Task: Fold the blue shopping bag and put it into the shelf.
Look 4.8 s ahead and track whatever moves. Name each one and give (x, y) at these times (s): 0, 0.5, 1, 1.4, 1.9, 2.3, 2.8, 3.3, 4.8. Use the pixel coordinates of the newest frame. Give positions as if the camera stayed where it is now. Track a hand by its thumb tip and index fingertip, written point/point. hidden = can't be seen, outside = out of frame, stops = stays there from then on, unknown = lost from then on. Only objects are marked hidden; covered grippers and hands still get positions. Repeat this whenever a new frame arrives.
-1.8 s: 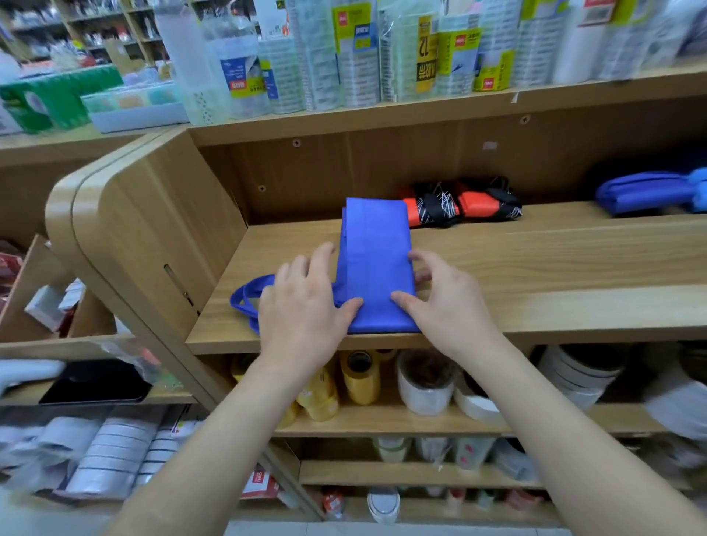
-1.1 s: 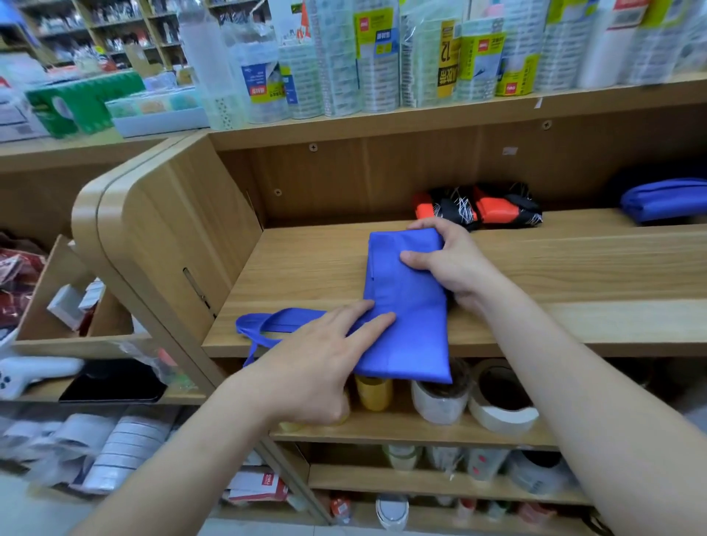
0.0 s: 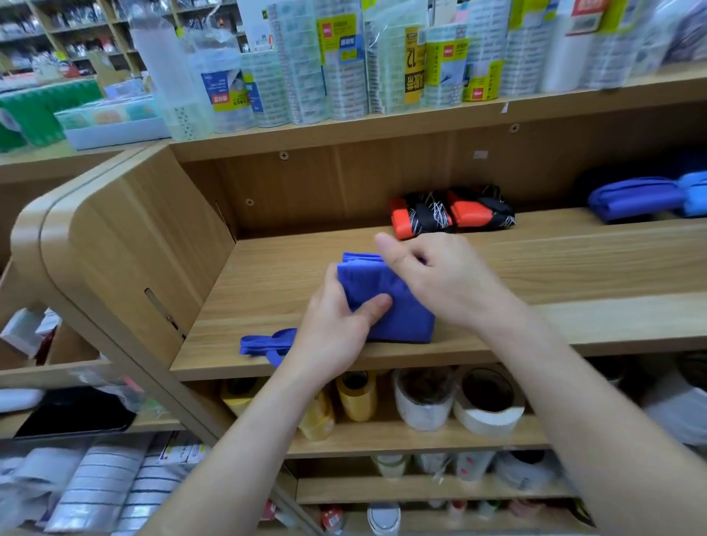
dark blue shopping bag: (386, 300) (422, 299) (454, 295) (465, 298) (446, 301) (427, 295) (427, 301) (426, 287) (433, 298)
left hand: (385, 290)/(367, 278) (333, 317)/(336, 309) (361, 334)/(349, 306) (371, 359)/(348, 354) (362, 353)/(372, 335) (331, 260)/(367, 234) (317, 298)/(320, 210) (302, 215)/(329, 247) (349, 310)/(306, 318)
right hand: (375, 236)/(411, 283) (408, 302)/(437, 280) (428, 282)/(456, 270) (432, 286)/(420, 254) (437, 283)/(409, 257) (426, 305)/(373, 285) (392, 297)/(414, 297) (406, 296)/(380, 269) (401, 298)/(366, 274)

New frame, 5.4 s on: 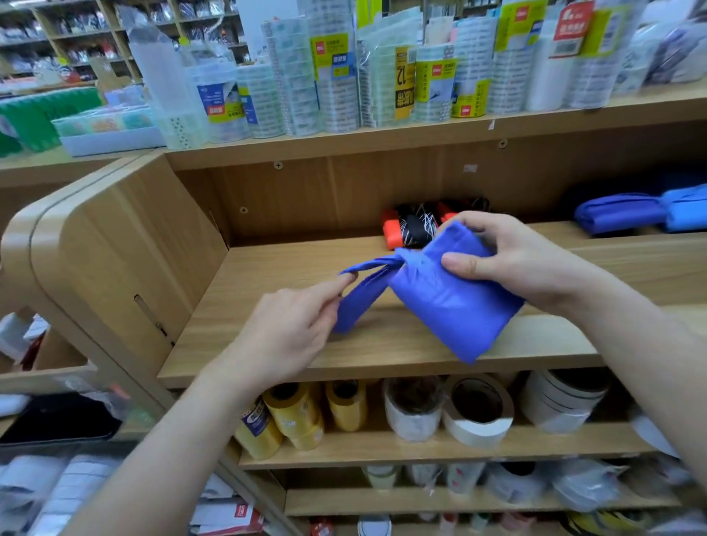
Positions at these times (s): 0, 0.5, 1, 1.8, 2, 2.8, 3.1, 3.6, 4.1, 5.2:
dark blue shopping bag: (455, 292) (469, 277) (464, 306) (456, 274) (488, 258) (470, 259) (466, 283) (488, 310) (488, 293) (580, 271)
left hand: (336, 297)/(361, 263) (374, 282)/(376, 290) (397, 307)/(451, 238) (440, 290)/(429, 269) (447, 274)/(447, 275) (437, 278)/(445, 279) (443, 271)/(441, 277) (409, 314)/(472, 282) (476, 279)/(460, 282) (574, 292)/(565, 259)
right hand: (435, 262)/(436, 249) (481, 243)/(478, 223) (461, 280)/(456, 250) (441, 279)/(477, 231) (456, 260)/(508, 231) (451, 269)/(497, 231) (480, 241)/(488, 243) (499, 263)/(505, 265) (509, 241)/(507, 250) (598, 297)/(587, 276)

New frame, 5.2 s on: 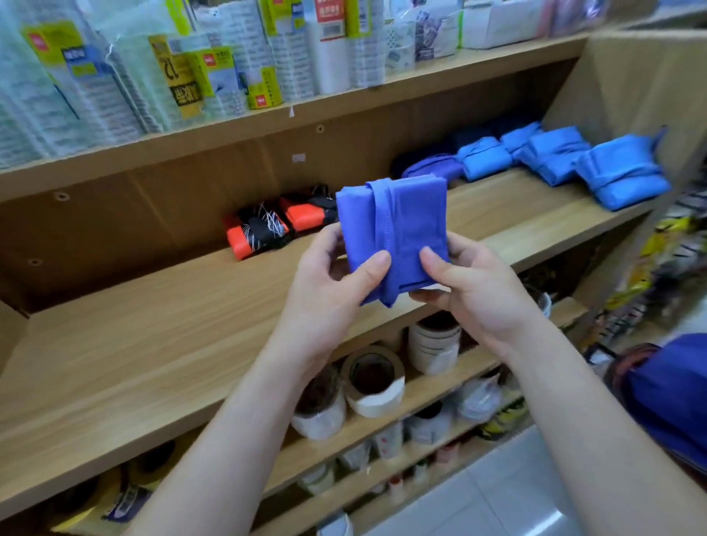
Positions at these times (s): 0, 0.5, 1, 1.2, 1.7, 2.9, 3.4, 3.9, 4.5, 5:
dark blue shopping bag: (393, 235) (462, 232) (446, 204) (449, 199) (447, 192) stops
light blue shopping bag: hidden hidden hidden hidden hidden (690, 456) (690, 456) outside outside outside
left hand: (387, 257)/(378, 228) (476, 241)/(467, 209) (467, 204)/(433, 181) (464, 202)/(430, 179) (476, 202)/(439, 172) outside outside outside outside outside
right hand: (413, 255)/(400, 238) (491, 208)/(486, 192) (483, 175)/(471, 177) (499, 162)/(483, 167) (625, 210)/(612, 202) outside outside outside outside outside

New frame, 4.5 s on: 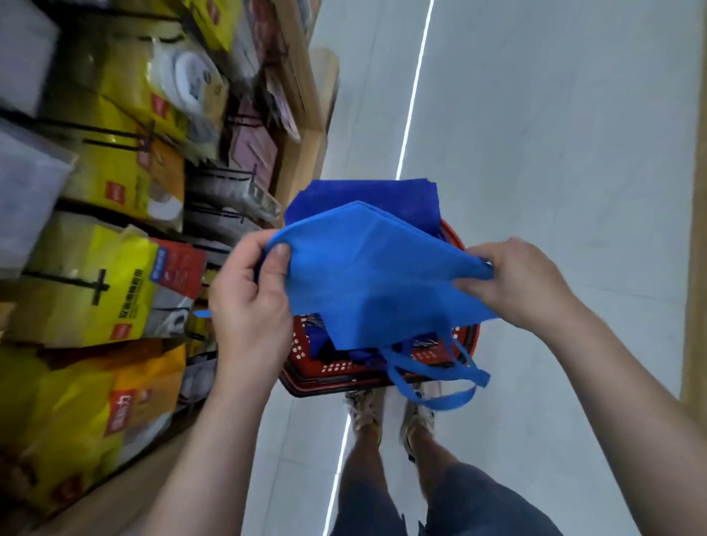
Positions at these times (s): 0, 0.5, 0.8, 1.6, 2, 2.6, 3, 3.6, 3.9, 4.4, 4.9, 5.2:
light blue shopping bag: (373, 282) (438, 320) outside hidden hidden hidden hidden hidden hidden hidden hidden hidden
left hand: (274, 244)/(292, 243) (135, 371)/outside unknown
right hand: (457, 279)/(458, 278) (547, 129)/(553, 166) unknown

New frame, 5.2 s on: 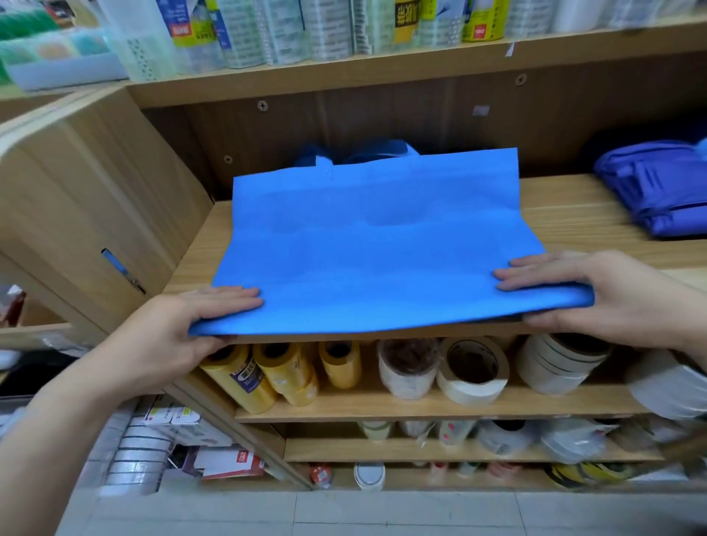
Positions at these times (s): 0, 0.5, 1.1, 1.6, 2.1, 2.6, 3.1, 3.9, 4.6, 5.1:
light blue shopping bag: (379, 245) (381, 262) (379, 261) (385, 267) (385, 281) (378, 299) (366, 299) (354, 311) (324, 213) (332, 244)
left hand: (226, 337)/(264, 296) (221, 277)/(222, 279) (256, 304)/(271, 277) (225, 306)/(228, 301) (234, 279)/(227, 239) (267, 315)/(264, 311) (361, 287)/(366, 241) (312, 267)/(308, 214) (308, 260)/(296, 256) (321, 285)/(329, 247)
right hand: (531, 327)/(493, 280) (527, 250)/(540, 260) (497, 275)/(492, 263) (551, 300)/(531, 282) (528, 246)/(555, 242) (496, 255)/(529, 176) (373, 175)/(321, 13) (397, 267)/(339, 269) (346, 253)/(344, 246) (347, 270)/(372, 196)

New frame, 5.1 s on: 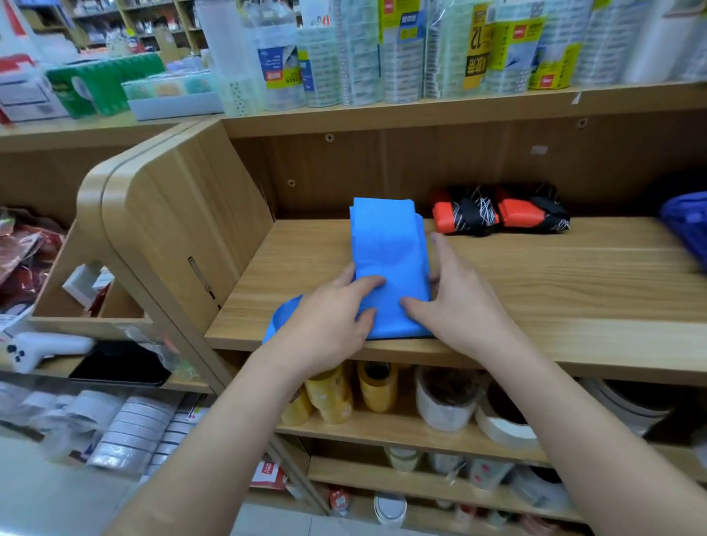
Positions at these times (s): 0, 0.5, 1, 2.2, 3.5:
light blue shopping bag: (389, 269) (418, 288) (411, 273) (466, 306) (578, 302)
left hand: (374, 306)/(383, 271) (399, 359)/(404, 303) (394, 277)/(379, 284) (415, 325)/(421, 276) (405, 370)/(400, 368)
right hand: (400, 294)/(428, 225) (408, 241)/(427, 211) (422, 228)/(416, 238) (430, 294)/(469, 286) (537, 273)/(546, 278)

